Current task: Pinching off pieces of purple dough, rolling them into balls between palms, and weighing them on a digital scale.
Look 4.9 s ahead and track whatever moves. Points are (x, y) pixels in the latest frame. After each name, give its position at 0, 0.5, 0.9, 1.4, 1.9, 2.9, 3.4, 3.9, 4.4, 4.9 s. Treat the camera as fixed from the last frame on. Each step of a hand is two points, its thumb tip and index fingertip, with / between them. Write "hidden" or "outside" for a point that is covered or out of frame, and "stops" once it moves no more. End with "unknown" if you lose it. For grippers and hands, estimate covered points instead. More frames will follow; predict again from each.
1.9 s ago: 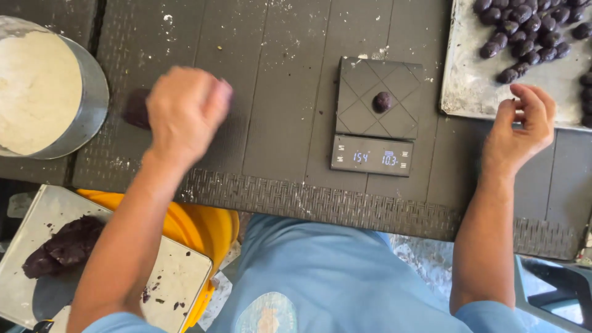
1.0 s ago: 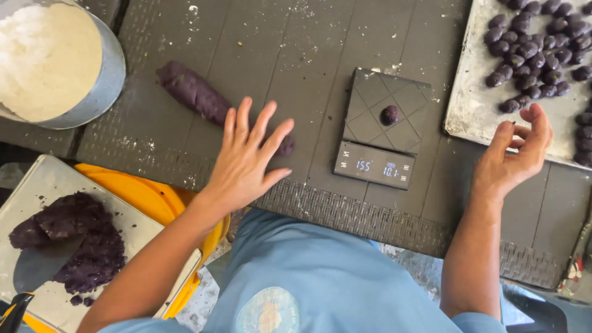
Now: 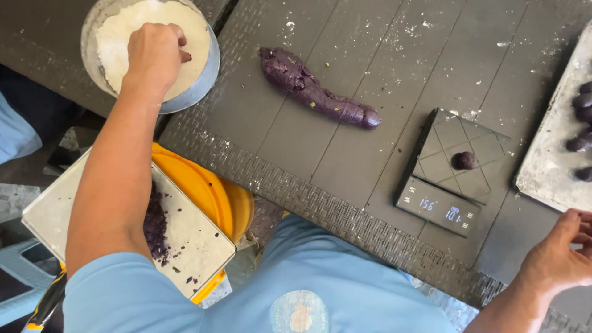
purple dough log: (314, 94) (314, 94) (314, 94) (314, 94) (314, 94) (317, 99) (308, 148) (301, 114) (313, 105) (316, 132)
left hand: (177, 57)/(180, 50) (177, 65)/(174, 57) (182, 40)/(177, 37) outside outside (313, 110)/(328, 95) (335, 158)/(353, 124) (342, 117)/(354, 75) (419, 67)/(419, 31) (403, 180)/(410, 144)
right hand: (575, 213)/(581, 216) (575, 196)/(574, 192) (577, 204)/outside outside outside (345, 124)/(359, 110) (334, 153)/(353, 119) (327, 138)/(359, 85) outside outside

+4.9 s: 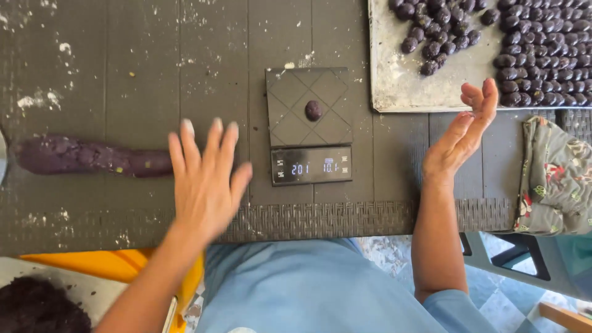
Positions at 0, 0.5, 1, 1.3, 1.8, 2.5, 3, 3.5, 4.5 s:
purple dough log: (116, 160) (105, 137) stops
purple dough ball: (314, 110) (314, 110) (314, 110) (314, 110) (314, 110) (312, 110) (302, 130) stops
purple dough ball: hidden hidden hidden hidden hidden hidden (217, 145) (172, 196) (178, 134)
left hand: (247, 161)/(231, 123) (248, 141)/(222, 96) (210, 150)/(203, 146) (201, 145)/(200, 142) (224, 132)/(283, 124) (307, 128)/(313, 92) (219, 140)/(217, 131) (145, 184)/(176, 149) (160, 107)/(174, 92)
right hand: (472, 115)/(493, 85) (415, 118)/(430, 98) (213, 151)/(220, 141) (221, 144)/(228, 151) (166, 285)/(109, 177) (308, 117)/(314, 101) (230, 135)/(237, 113) (158, 179)/(144, 129) (229, 128)/(229, 113)

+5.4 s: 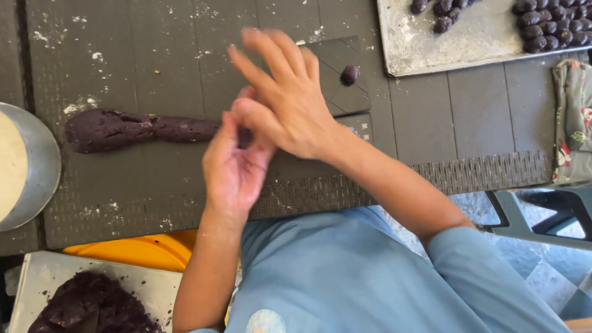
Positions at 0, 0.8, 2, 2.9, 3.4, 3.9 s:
purple dough ball: (350, 75) (420, 7) hidden hidden hidden hidden
purple dough ball: (243, 137) (320, 84) (324, 75) (333, 82) stops
left hand: (224, 114)/(255, 92) (326, 89)/(336, 67) (229, 111)/(271, 91) (317, 97)/(325, 65) (188, 141)/(189, 133) (193, 158)/(213, 145)
right hand: (234, 125)/(219, 94) (424, 14)/(415, 11) (210, 188)/(184, 100) (329, 76)/(329, 61) (226, 128)/(225, 118) (196, 271)/(131, 200)

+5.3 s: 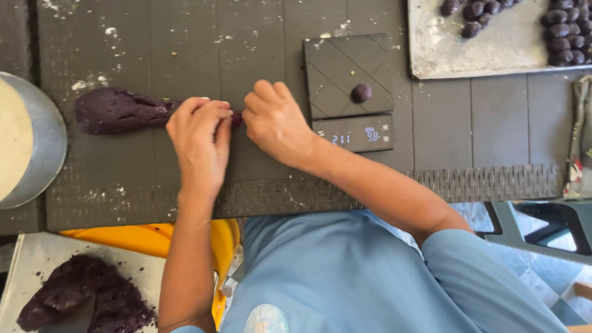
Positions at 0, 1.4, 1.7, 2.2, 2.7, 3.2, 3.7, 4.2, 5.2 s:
purple dough log: (159, 113) (143, 121) (141, 114) (149, 112) stops
purple dough ball: hidden hidden (343, 81) (343, 81) (343, 81) (364, 78) (355, 78) (347, 78) (366, 54)
purple dough ball: hidden hidden hidden (215, 124) (281, 103) (343, 84) (290, 108) (226, 97) (351, 79)
left hand: (225, 110)/(227, 113) (255, 79)/(267, 61) (222, 119)/(215, 116) (195, 88)/(195, 57) (273, 116)/(298, 94) (357, 90)/(366, 57) (294, 101)/(294, 97) (227, 72)/(245, 67) (317, 65)/(328, 44)
right hand: (247, 115)/(254, 121) (306, 68)/(296, 36) (229, 125)/(229, 109) (228, 122)/(220, 99) (243, 228)/(192, 129) (366, 75)/(368, 67) (302, 96)/(313, 77) (340, 66)/(342, 59) (353, 67)/(354, 43)

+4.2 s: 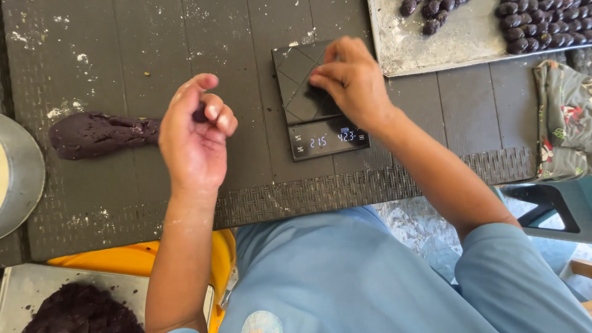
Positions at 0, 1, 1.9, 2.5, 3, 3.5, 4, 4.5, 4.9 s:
purple dough log: (125, 132) (125, 132) (125, 132) (123, 139) (124, 132) (126, 131) (126, 131) (115, 142) (110, 139)
purple dough ball: (319, 84) (333, 61) hidden hidden hidden hidden hidden hidden hidden
purple dough ball: (200, 113) (320, 85) (333, 79) (351, 76) (351, 76) (351, 76) (343, 75) hidden hidden
left hand: (198, 89)/(216, 83) (284, 75)/(296, 54) (304, 108)/(314, 94) (188, 135)/(185, 130) (168, 121)/(166, 107) (234, 103)/(283, 86) (301, 90)/(312, 76) (168, 132)/(166, 123) (172, 134)/(170, 137)
right hand: (310, 74)/(312, 67) (320, 74)/(319, 52) (335, 77)/(333, 63) (197, 144)/(195, 120) (214, 129)/(219, 129) (206, 251)/(142, 168) (346, 79)/(346, 65) (185, 147)/(187, 114) (188, 139)/(195, 140)

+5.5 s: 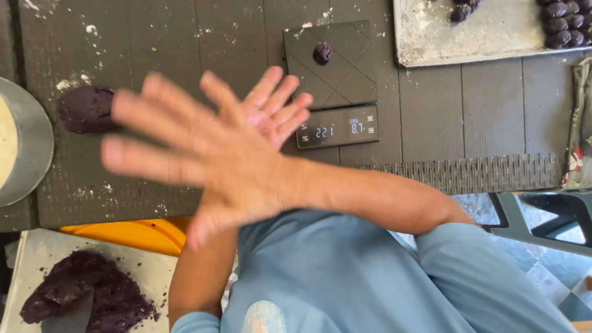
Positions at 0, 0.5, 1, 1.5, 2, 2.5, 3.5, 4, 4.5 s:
purple dough ball: (322, 54) (314, 50) (332, 54) (332, 54) (332, 54) (333, 48) (338, 66) (338, 66) hidden
purple dough ball: hidden (293, 86) (130, 129) (151, 128) hidden hidden (143, 147) hidden hidden
left hand: (205, 107)/(270, 72) (279, 70)/(296, 57) (113, 106)/(117, 95) (131, 107)/(137, 83) (205, 115)/(256, 82) (300, 67)/(307, 45) (130, 130)/(144, 144) (168, 181)/(233, 83) (324, 76)/(334, 57)
right hand: (193, 224)/(135, 136) (309, 61)/(305, 41) (192, 108)/(197, 95) (182, 104)/(188, 107) (196, 215)/(135, 120) (329, 50)/(333, 35) (176, 119)/(182, 120) (170, 226)/(108, 122) (410, 21)/(398, 6)

